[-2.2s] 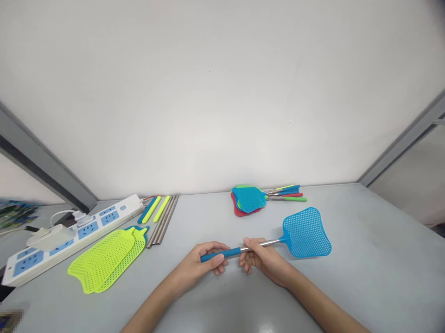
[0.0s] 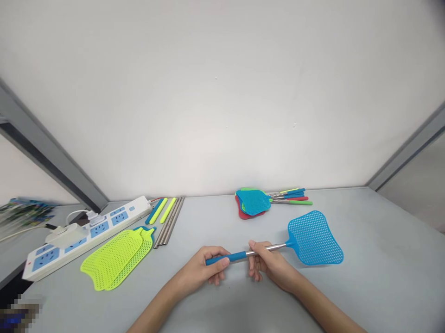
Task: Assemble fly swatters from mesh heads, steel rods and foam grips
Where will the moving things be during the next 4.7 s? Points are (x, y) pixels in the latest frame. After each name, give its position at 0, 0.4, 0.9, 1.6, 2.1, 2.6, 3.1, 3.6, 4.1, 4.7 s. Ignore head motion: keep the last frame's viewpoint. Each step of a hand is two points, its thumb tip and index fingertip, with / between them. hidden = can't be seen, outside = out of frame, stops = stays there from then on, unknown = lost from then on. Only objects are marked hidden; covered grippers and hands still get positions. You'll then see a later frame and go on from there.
left hand: (231, 260)/(233, 264) (230, 259)/(232, 264) (229, 259)/(232, 264) (229, 259)/(232, 263) (229, 259)/(232, 264) (230, 259)/(232, 264) (229, 260)/(232, 263) (229, 261)/(232, 264) (235, 261)/(240, 268) (235, 259)/(238, 253)

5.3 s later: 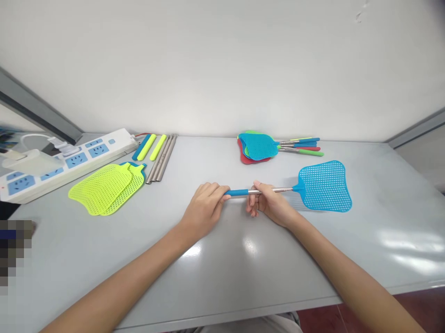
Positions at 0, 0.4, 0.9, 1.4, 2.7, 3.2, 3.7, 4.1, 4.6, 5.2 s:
blue fly swatter with steel rod and blue grip: (292, 189) (293, 186) (295, 189) (296, 189) (290, 191) (289, 197) (288, 193) (279, 167) (274, 167) (271, 169)
left hand: (228, 197)/(231, 193) (230, 199)/(230, 199) (230, 198)/(231, 198) (231, 201)/(229, 209) (237, 203)/(226, 209) (234, 206)/(222, 212) (234, 205)/(222, 213) (233, 201)/(224, 215) (249, 227)/(231, 234) (249, 225)/(231, 236)
right hand: (256, 182)/(252, 205) (256, 183)/(254, 206) (256, 184)/(255, 208) (253, 186)/(260, 210) (264, 184)/(270, 206) (259, 191)/(266, 216) (259, 186)/(257, 209) (265, 183)/(256, 179) (264, 182)/(255, 189) (262, 180)/(256, 192)

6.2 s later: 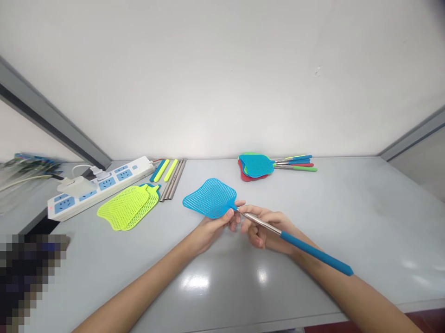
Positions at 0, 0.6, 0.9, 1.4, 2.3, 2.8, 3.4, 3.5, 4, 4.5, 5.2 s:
blue fly swatter with steel rod and blue grip: (240, 212) (248, 227) (237, 218) (233, 220) (224, 195) (223, 191) (219, 189) (220, 189) (220, 192) (218, 192) (216, 191)
left hand: (231, 211)/(242, 210) (247, 230)/(257, 218) (233, 224)/(244, 239) (235, 213)/(234, 232) (223, 189)/(223, 207) (222, 185)/(222, 201) (218, 183)/(218, 200) (218, 184)/(218, 201) (212, 183)/(219, 199) (225, 188)/(227, 206) (222, 186)/(225, 206)
right hand: (257, 223)/(241, 212) (259, 205)/(263, 235) (252, 207)/(245, 222) (245, 211)/(234, 232) (225, 192)/(225, 206) (227, 187)/(227, 198) (229, 185)/(229, 196) (230, 186)/(229, 196) (227, 189)/(222, 201) stops

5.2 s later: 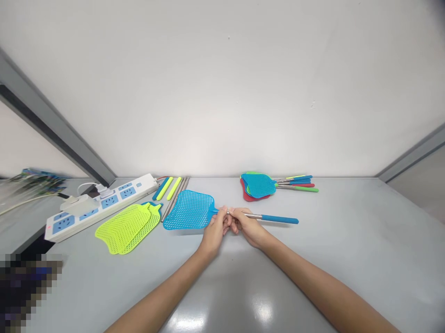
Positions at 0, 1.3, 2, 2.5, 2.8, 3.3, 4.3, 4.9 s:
blue fly swatter with steel rod and blue grip: (220, 212) (213, 208) (208, 209) (209, 210) (210, 208) (210, 209) (202, 211) (199, 215)
left hand: (227, 207)/(229, 228) (218, 203)/(216, 222) (214, 204)/(211, 222) (209, 202)/(212, 216) (209, 201)/(213, 213) (210, 202)/(216, 213) (230, 209)/(228, 225) (233, 211)/(233, 233)
right hand: (231, 209)/(229, 225) (239, 204)/(240, 217) (241, 207)/(243, 221) (240, 208)/(242, 222) (242, 206)/(240, 221) (242, 205)/(240, 221) (235, 209)/(234, 227) (233, 212)/(236, 232)

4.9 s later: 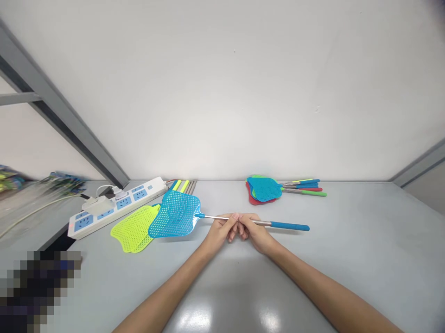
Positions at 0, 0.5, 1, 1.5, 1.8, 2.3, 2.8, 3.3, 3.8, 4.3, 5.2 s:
blue fly swatter with steel rod and blue grip: (206, 216) (206, 222) (207, 222) (207, 219) (207, 216) (205, 214) (193, 218) (188, 223) (193, 224) (191, 216) (184, 224)
left hand: (239, 213)/(238, 235) (237, 215)/(239, 231) (238, 216)/(233, 230) (233, 210)/(227, 223) (230, 209)/(224, 222) (228, 208)/(220, 223) (236, 212)/(231, 230) (240, 215)/(237, 238) (236, 212)/(232, 234) (228, 209)/(223, 226) (242, 216)/(240, 233)
right hand: (239, 215)/(242, 234) (238, 215)/(242, 232) (239, 216)/(241, 231) (245, 209)/(250, 222) (247, 208)/(251, 221) (253, 208)/(259, 222) (241, 214)/(243, 230) (240, 216)/(241, 235) (244, 213)/(245, 230) (250, 210)/(249, 226) (246, 211)/(246, 230)

